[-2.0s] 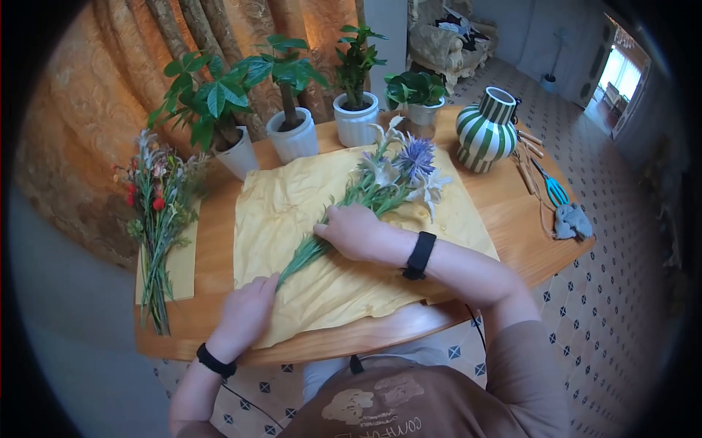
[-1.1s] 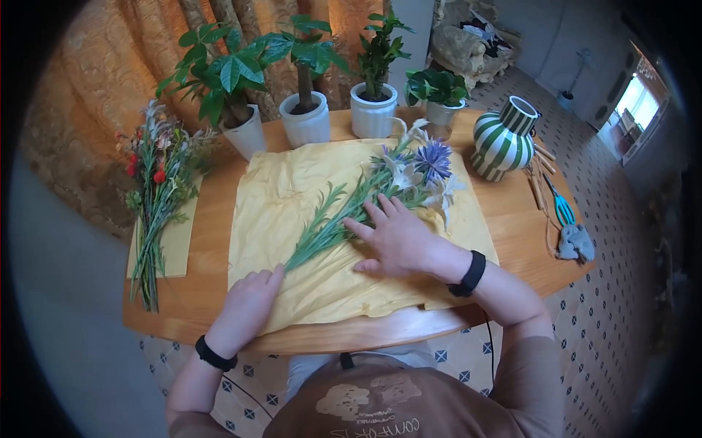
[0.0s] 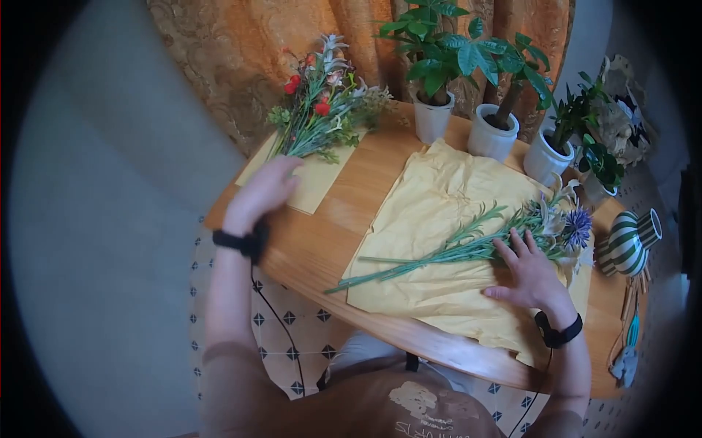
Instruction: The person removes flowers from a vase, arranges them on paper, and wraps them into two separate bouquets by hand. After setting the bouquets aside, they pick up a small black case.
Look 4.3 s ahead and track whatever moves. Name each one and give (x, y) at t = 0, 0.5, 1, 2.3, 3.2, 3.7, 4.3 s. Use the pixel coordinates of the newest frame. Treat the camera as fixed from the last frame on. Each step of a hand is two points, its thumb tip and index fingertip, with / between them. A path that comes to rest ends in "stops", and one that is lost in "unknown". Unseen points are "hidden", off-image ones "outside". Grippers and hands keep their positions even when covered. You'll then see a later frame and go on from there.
leafy white lace flower stem: hidden (287, 121) (291, 113) outside (526, 218) (530, 218) (529, 224)
left hand: (294, 179)/(300, 163) (287, 160)/(284, 155) (276, 142)/(275, 139) (210, 94)/(220, 90) (444, 250)/(455, 243) (445, 253)/(461, 245) (441, 273)/(449, 262)

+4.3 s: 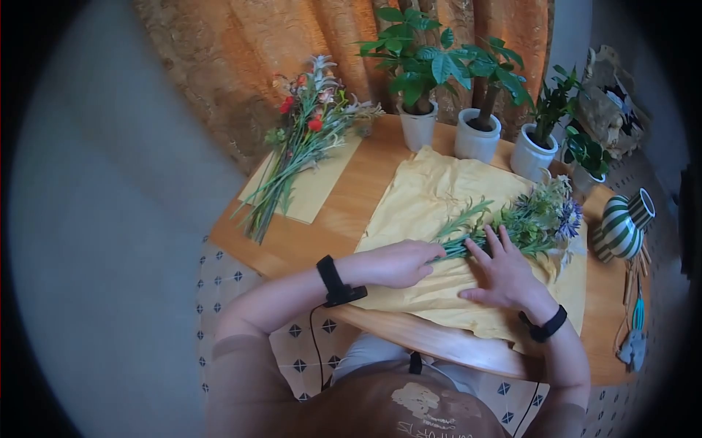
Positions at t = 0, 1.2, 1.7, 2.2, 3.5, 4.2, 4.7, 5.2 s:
leafy white lace flower stem: (275, 138) (232, 105) (167, 117) (140, 84) (529, 220) (528, 217) stops
left hand: (431, 268)/(439, 258) (244, 160)/(243, 164) (231, 159)/(230, 159) (196, 141)/(199, 140) (425, 257)/(437, 248) (423, 258)/(436, 245) (426, 269)/(437, 236) (422, 255)/(433, 239)
right hand: (463, 295)/(471, 240) (467, 294)/(473, 241) (468, 294)/(474, 241) (469, 294)/(475, 241) (470, 294)/(475, 246) (485, 252)/(480, 232) (485, 236)/(486, 233) (465, 263)/(481, 223)

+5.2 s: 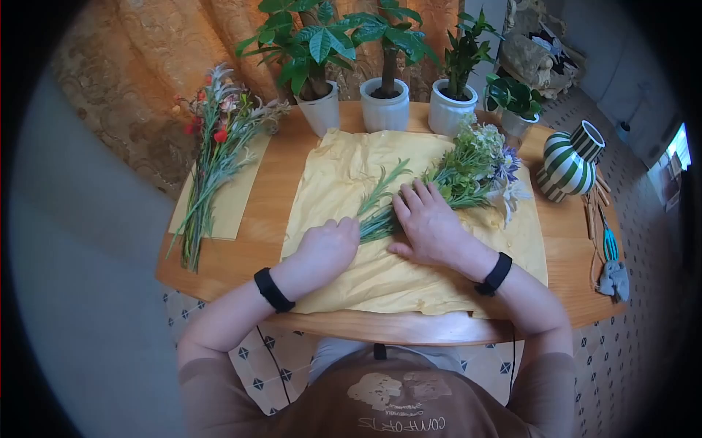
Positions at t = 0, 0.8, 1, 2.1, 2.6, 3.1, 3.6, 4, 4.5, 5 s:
branching stem with spiky cream flowers: (241, 136) (239, 144) (240, 146) (183, 102) (141, 93) (188, 6) (421, 155) (431, 170) (429, 180) (433, 177)
left hand: (345, 244)/(353, 224) (195, 197)/(196, 197) (190, 209)/(189, 208) (131, 162)/(132, 159) (123, 164)/(127, 160) (143, 164)/(153, 156) (329, 202)/(336, 205) (338, 226)/(342, 232) (342, 234)/(343, 238) (344, 236)/(342, 240)

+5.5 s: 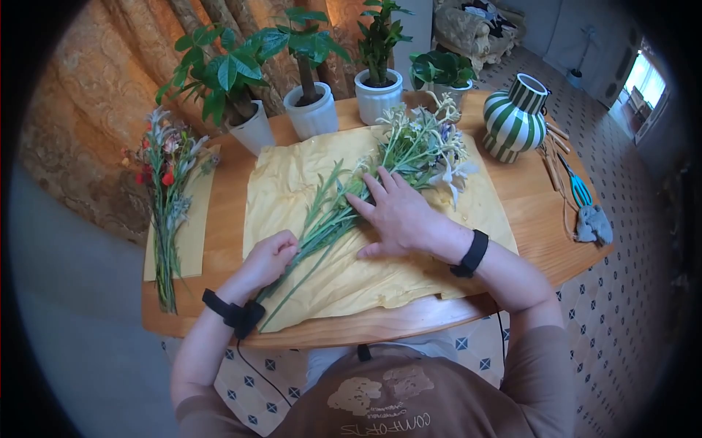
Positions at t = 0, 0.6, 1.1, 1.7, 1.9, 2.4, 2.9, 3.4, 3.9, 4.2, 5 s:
white lily stem: hidden hidden hidden hidden hidden (162, 175) (162, 175) (162, 175) (159, 182) (157, 181) (115, 182)
left hand: (296, 250)/(295, 253) (299, 271)/(281, 242) (306, 268)/(295, 254) (297, 253)/(298, 255) (298, 257)/(297, 251) (318, 276)/(303, 242) (306, 281)/(292, 248) (180, 282)/(176, 284) (159, 267)/(161, 275) (128, 237)/(134, 237) (99, 234)/(105, 226)
right hand: (362, 250)/(353, 192) (363, 256)/(355, 195) (364, 252)/(351, 192) (368, 253)/(351, 197) (367, 258)/(355, 200) (368, 256)/(353, 200) (365, 258)/(347, 205) unknown

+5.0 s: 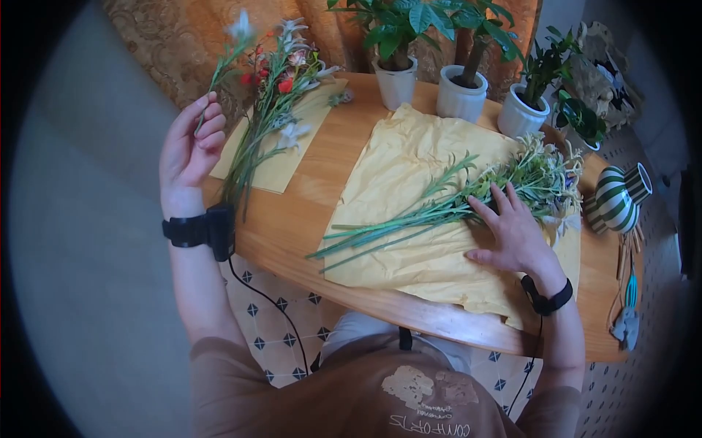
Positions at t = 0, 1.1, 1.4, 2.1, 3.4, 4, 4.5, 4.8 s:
white lily stem: (225, 66) (472, 158) (502, 158) (489, 178) hidden hidden hidden hidden
thin stem with pale purple flowers: (277, 120) (277, 120) (277, 120) (277, 120) (277, 120) (278, 106) (266, 99) (234, 78)
left hand: (200, 101)/(212, 95) (443, 196)/(446, 194) (450, 186)/(453, 184) (435, 205)/(434, 201) (242, 146)/(243, 146) (262, 159)/(266, 162) (245, 153)/(254, 150) (210, 161)/(224, 152)
right hand: (473, 254)/(476, 198) (491, 238)/(498, 192) (497, 244)/(508, 233) (477, 229)/(488, 172) (470, 241)/(479, 184) (472, 242)/(480, 184) unknown

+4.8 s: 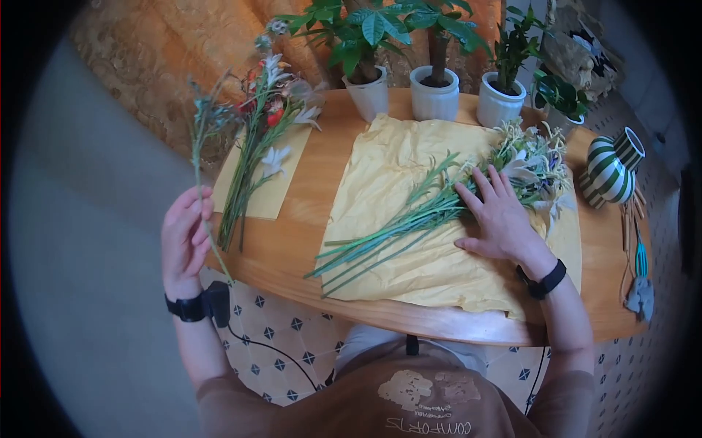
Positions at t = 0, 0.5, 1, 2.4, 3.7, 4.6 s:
thin stem with pale purple flowers: (208, 120) (221, 29) (505, 146) (486, 168) (492, 173) (492, 173)
left hand: (198, 202)/(209, 192) (196, 228)/(210, 203) (431, 208)/(441, 203) (387, 201)/(395, 190) (417, 223)/(426, 197) (258, 187)/(259, 186)
right hand: (463, 240)/(462, 182) (463, 238)/(466, 183) (463, 238)/(466, 183) (483, 175)/(486, 175) (459, 244)/(468, 180) (461, 246)/(469, 183)

